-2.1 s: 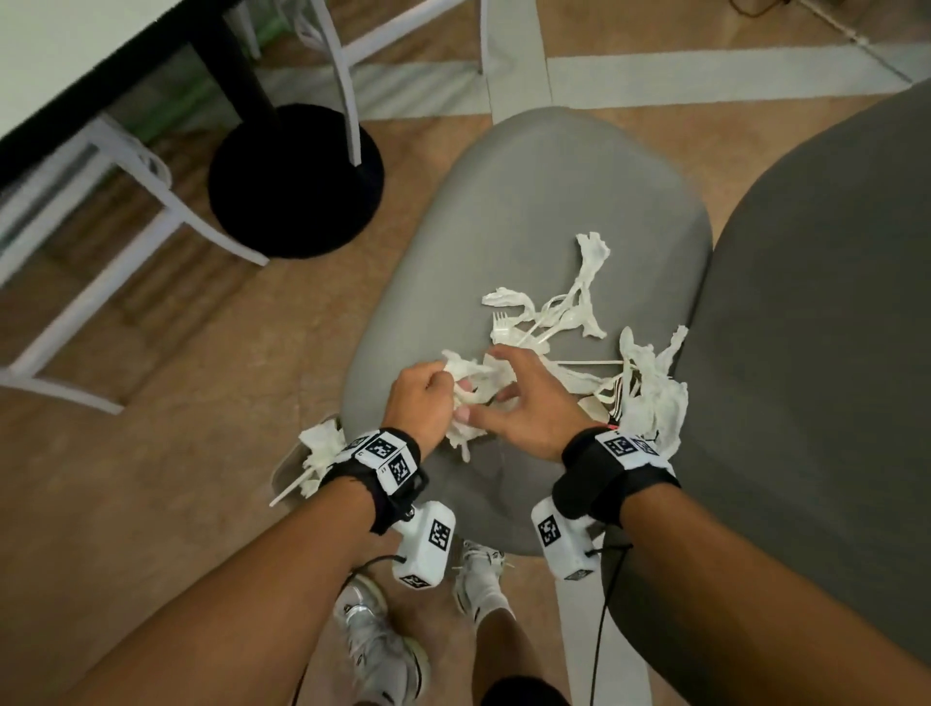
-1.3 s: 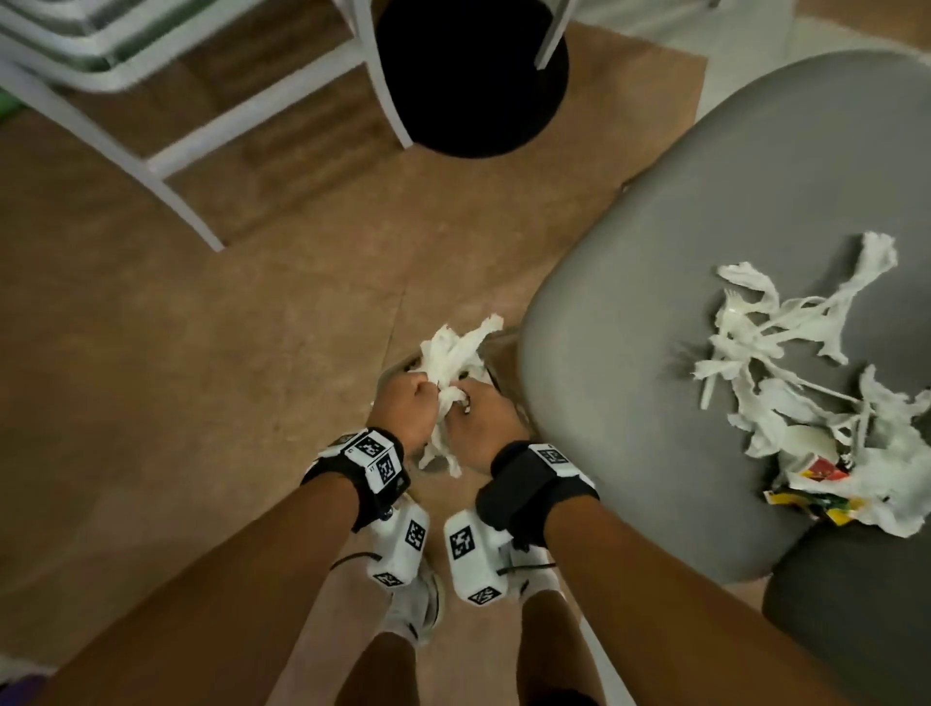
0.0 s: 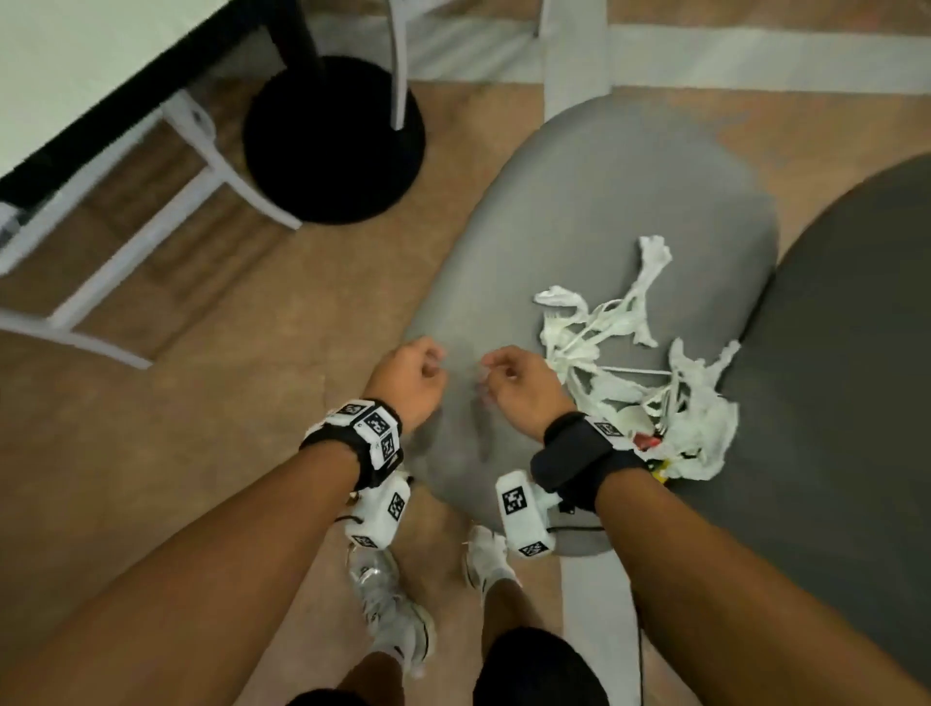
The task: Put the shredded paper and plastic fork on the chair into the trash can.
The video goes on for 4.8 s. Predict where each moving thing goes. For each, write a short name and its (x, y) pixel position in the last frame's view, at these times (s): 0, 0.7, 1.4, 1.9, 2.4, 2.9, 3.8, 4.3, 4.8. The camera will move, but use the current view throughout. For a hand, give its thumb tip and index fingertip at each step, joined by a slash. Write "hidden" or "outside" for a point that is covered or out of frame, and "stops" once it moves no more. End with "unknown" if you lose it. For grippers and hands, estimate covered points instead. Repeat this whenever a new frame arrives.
bunch of plastic forks and paper scraps: (575, 357) (549, 340) (485, 369) (470, 366) (423, 390) (355, 445) (345, 470) (332, 466) (345, 444)
bunch of torn white paper strips: (623, 303) (623, 303) (558, 306) (610, 309) (489, 369) (460, 410) (356, 434) (373, 427) (363, 428)
left hand: (435, 374)/(444, 364) (515, 361)/(523, 352) (434, 372)/(455, 360) (419, 377)/(431, 370) (380, 410)/(389, 401) (323, 471)/(331, 457) (338, 498)/(340, 463) (336, 482)/(320, 460) (352, 476)/(350, 453)
right hand: (490, 376)/(479, 371) (643, 345)/(630, 297) (579, 343)/(542, 319) (626, 326)/(623, 326) (470, 438)/(499, 395) (470, 430)/(473, 406) (365, 451)/(365, 427) (370, 467)/(376, 448) (379, 465)/(375, 439)

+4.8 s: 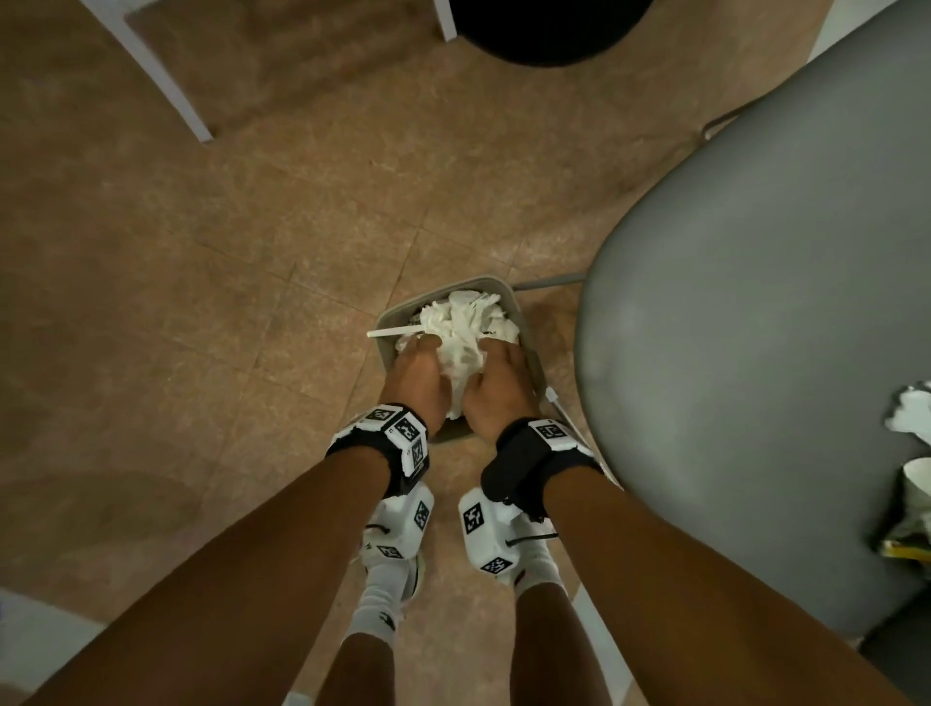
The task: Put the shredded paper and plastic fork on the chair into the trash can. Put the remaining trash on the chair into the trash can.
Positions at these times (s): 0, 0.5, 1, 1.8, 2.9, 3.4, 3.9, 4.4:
bunch of plastic forks and paper scraps: (444, 332) (453, 365) hidden hidden hidden hidden hidden hidden
striped paper cup bundled with tissue and spoon: (913, 466) (913, 466) outside (837, 367) (668, 271) (448, 334) (449, 351) (437, 340)
left hand: (437, 378)/(441, 347) (427, 340)/(450, 324) outside outside (663, 290)/(633, 269) (437, 358)/(432, 333) (418, 356)/(421, 330) (429, 346)/(425, 330)
right hand: (482, 378)/(482, 342) (503, 323)/(490, 287) outside outside (850, 197)/(841, 236) (468, 330)/(476, 340) (459, 355)/(453, 333) (441, 361)/(462, 294)

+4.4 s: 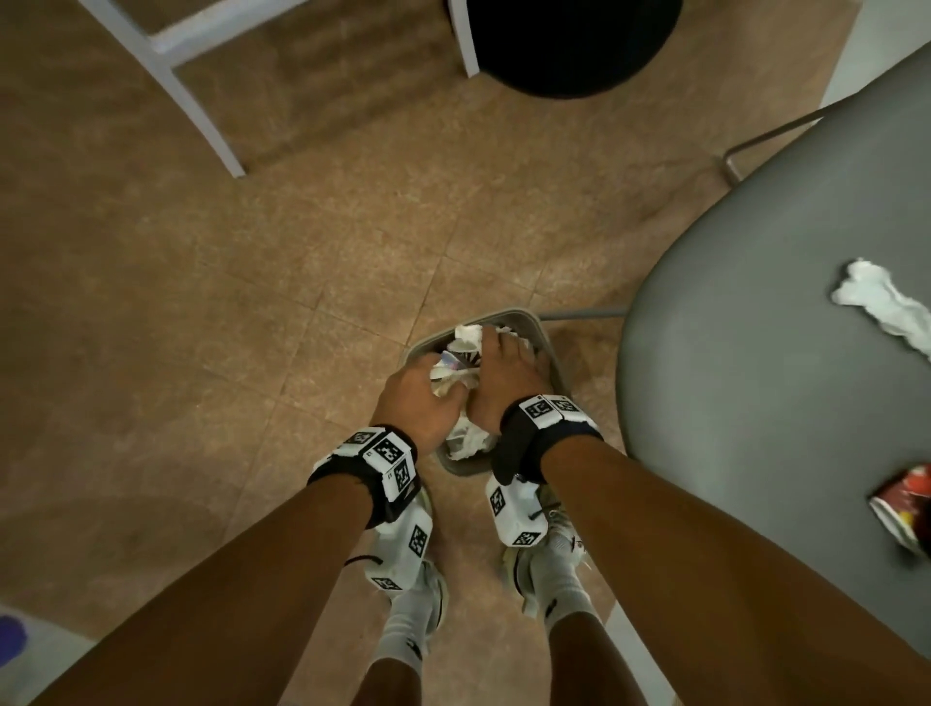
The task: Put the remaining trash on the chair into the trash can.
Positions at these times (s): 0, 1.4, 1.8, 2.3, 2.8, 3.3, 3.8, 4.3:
striped paper cup bundled with tissue and spoon: (465, 371) (489, 367) stops
long twisted white paper strip: (887, 303) (887, 303) (887, 327) (895, 416) (800, 335) (442, 345) (476, 358) hidden
single white plastic fork: outside outside outside (877, 416) (846, 373) (647, 375) (512, 377) (500, 359)
crumpled red and yellow wrapper: (906, 507) (906, 507) (906, 507) (926, 512) (799, 395) (432, 382) (477, 394) (477, 422)
left hand: (461, 381)/(456, 363) (606, 305)/(611, 284) (903, 389)/outside outside (813, 425)/(823, 386) (448, 404)/(438, 371) (473, 410)/(465, 391) (457, 410)/(478, 386)
right hand: (471, 394)/(490, 326) (726, 338)/(692, 315) outside outside outside (526, 388)/(526, 381) (509, 388)/(506, 380) (498, 401)/(499, 382)

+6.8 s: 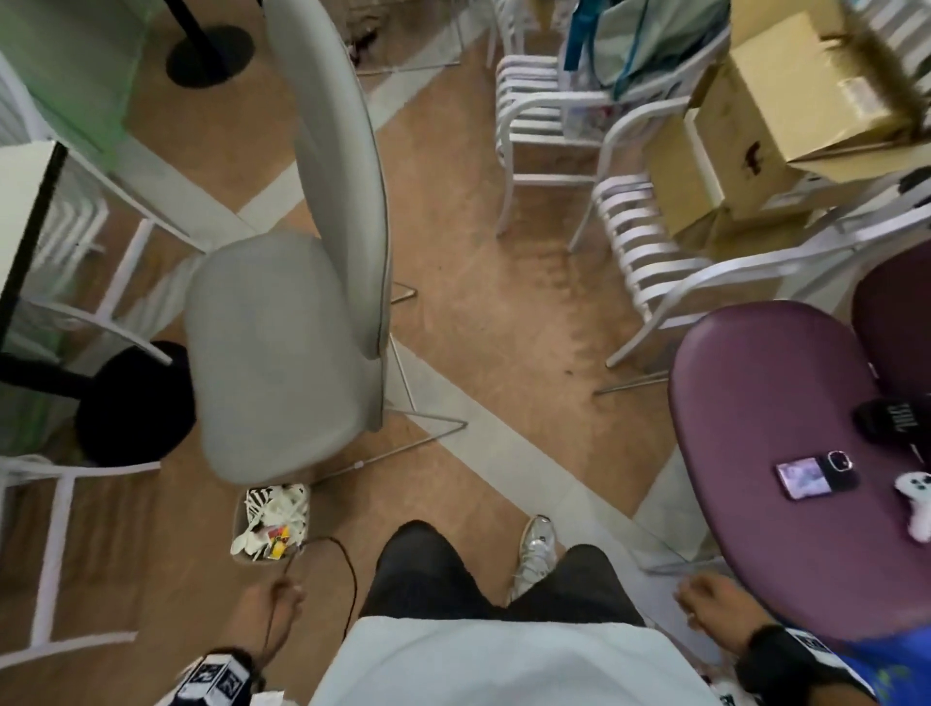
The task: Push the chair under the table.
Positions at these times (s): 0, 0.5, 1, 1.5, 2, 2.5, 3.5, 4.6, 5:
gray padded chair: (305, 313) (323, 271) (321, 227) (336, 190) (330, 201) (310, 189) (265, 182) (126, 214) (80, 214)
left hand: (292, 594)/(298, 589) (335, 278)/(349, 273) (343, 179)/(362, 210) (327, 122)/(337, 199) (322, 147)/(346, 199) (276, 176)/(302, 207) (219, 200)/(241, 220) (27, 238)/(60, 264) outside
right hand: (679, 601)/(692, 622) (663, 443)/(672, 446) (560, 245)/(554, 246) (354, 28)/(344, 39) (293, 42)/(314, 67) (281, 58)/(318, 68) (232, 55)/(266, 55) (82, 94)/(120, 96) (30, 100)/(70, 97)

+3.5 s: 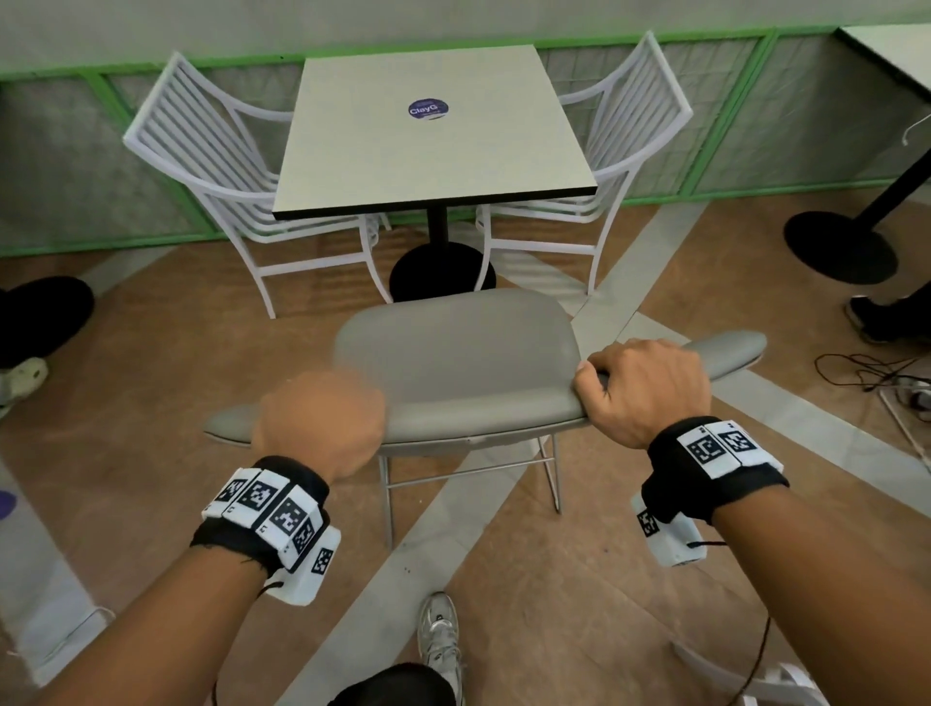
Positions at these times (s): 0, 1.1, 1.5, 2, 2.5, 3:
gray padded chair: (473, 408) (428, 288) (425, 255) (428, 225) (424, 217) (424, 225)
left hand: (361, 394)/(345, 418) (337, 246)/(327, 270) (341, 209)/(330, 232) (342, 175)/(333, 200) (337, 170)/(326, 193) (341, 215)/(333, 193)
right hand: (582, 362)/(616, 394) (518, 233)/(540, 256) (509, 197)/(529, 220) (499, 163)/(519, 191) (495, 158)/(517, 186) (490, 187)/(497, 180)

